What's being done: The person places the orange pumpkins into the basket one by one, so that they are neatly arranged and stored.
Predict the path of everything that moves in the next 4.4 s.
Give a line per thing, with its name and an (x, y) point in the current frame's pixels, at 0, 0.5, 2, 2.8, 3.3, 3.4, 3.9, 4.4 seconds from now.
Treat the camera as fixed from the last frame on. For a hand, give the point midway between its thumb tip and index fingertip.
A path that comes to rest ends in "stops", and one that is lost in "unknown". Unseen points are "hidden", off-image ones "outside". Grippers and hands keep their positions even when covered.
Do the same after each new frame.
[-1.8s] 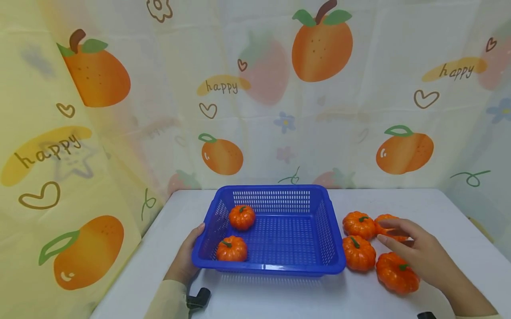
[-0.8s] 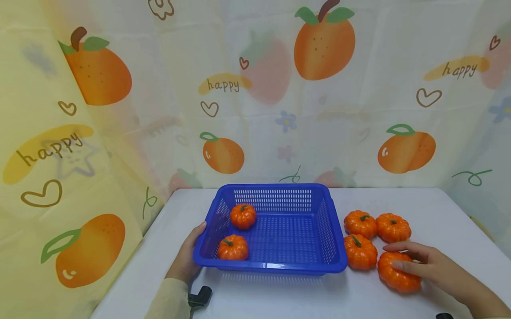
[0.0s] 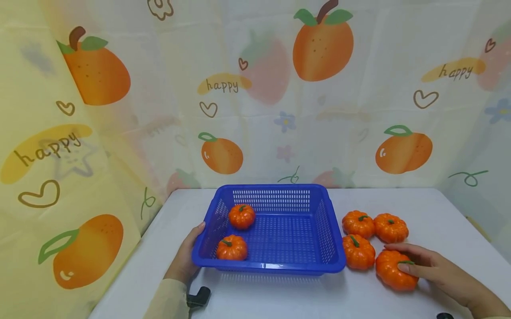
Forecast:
orange pumpkin: (397, 270) (396, 269) (399, 255) (392, 247) (385, 241) (383, 241) (369, 238) (344, 232)
right hand: (386, 254) (387, 252) (393, 242) (386, 235) (377, 230) (375, 229) (360, 225) (338, 220)

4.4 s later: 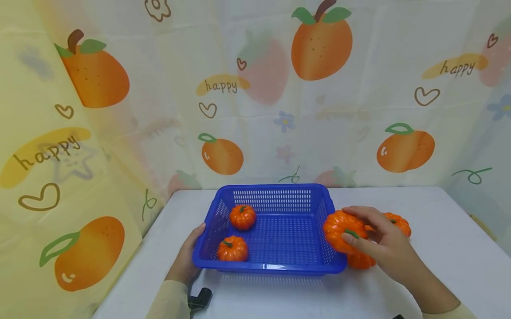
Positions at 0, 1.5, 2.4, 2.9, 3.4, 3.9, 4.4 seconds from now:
orange pumpkin: (345, 232) (304, 202) (285, 195) (274, 191) (265, 190) (265, 198) (268, 210)
right hand: (338, 220) (298, 191) (278, 185) (267, 182) (259, 182) (258, 190) (260, 202)

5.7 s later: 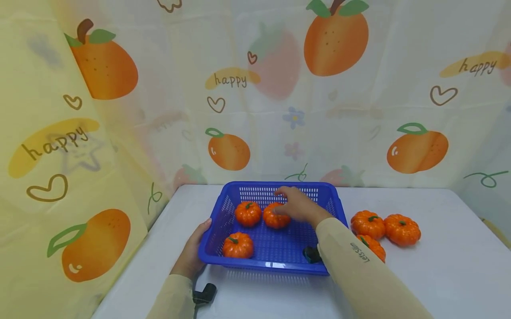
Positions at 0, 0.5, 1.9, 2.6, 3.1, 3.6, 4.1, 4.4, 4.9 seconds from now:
right hand: (268, 202) (266, 193) (285, 190) (293, 188) (301, 187) (308, 188) (315, 192) (322, 195) (336, 199)

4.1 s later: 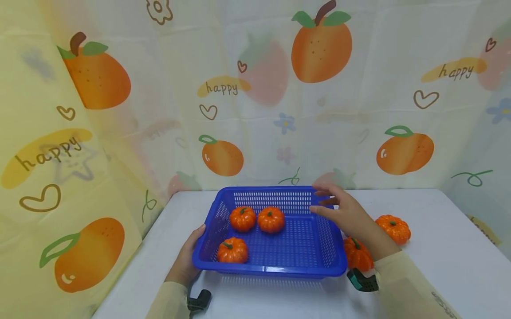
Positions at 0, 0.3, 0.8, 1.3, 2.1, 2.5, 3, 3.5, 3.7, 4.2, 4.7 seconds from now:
right hand: (306, 195) (313, 198) (327, 201) (342, 202) (373, 205) (390, 206) (390, 215) (387, 217) (388, 217) (390, 217) (393, 216)

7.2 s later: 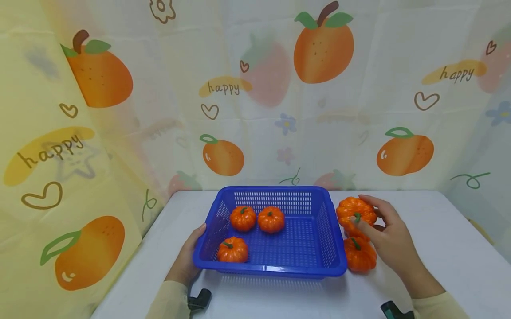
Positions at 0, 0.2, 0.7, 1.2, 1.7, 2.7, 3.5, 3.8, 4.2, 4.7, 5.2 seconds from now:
orange pumpkin: (356, 215) (350, 218) (332, 225) (316, 234) (302, 236) (280, 245) (268, 248) (264, 249) (263, 250) (264, 253) (268, 254)
right hand: (351, 206) (344, 208) (326, 218) (308, 227) (295, 229) (271, 236) (258, 239) (255, 240) stops

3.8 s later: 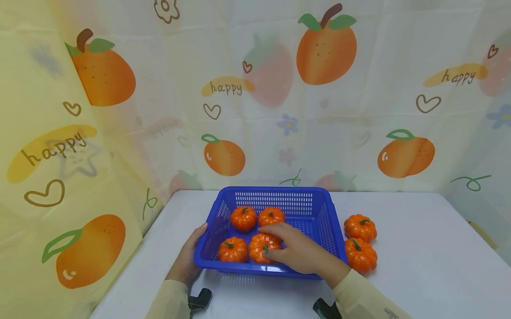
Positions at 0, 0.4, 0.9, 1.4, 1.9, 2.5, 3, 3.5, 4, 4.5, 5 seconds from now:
right hand: (256, 240) (257, 244) (257, 247) (257, 243) (259, 232) (271, 227) (288, 221) (315, 210) (334, 207) (346, 210) (347, 223)

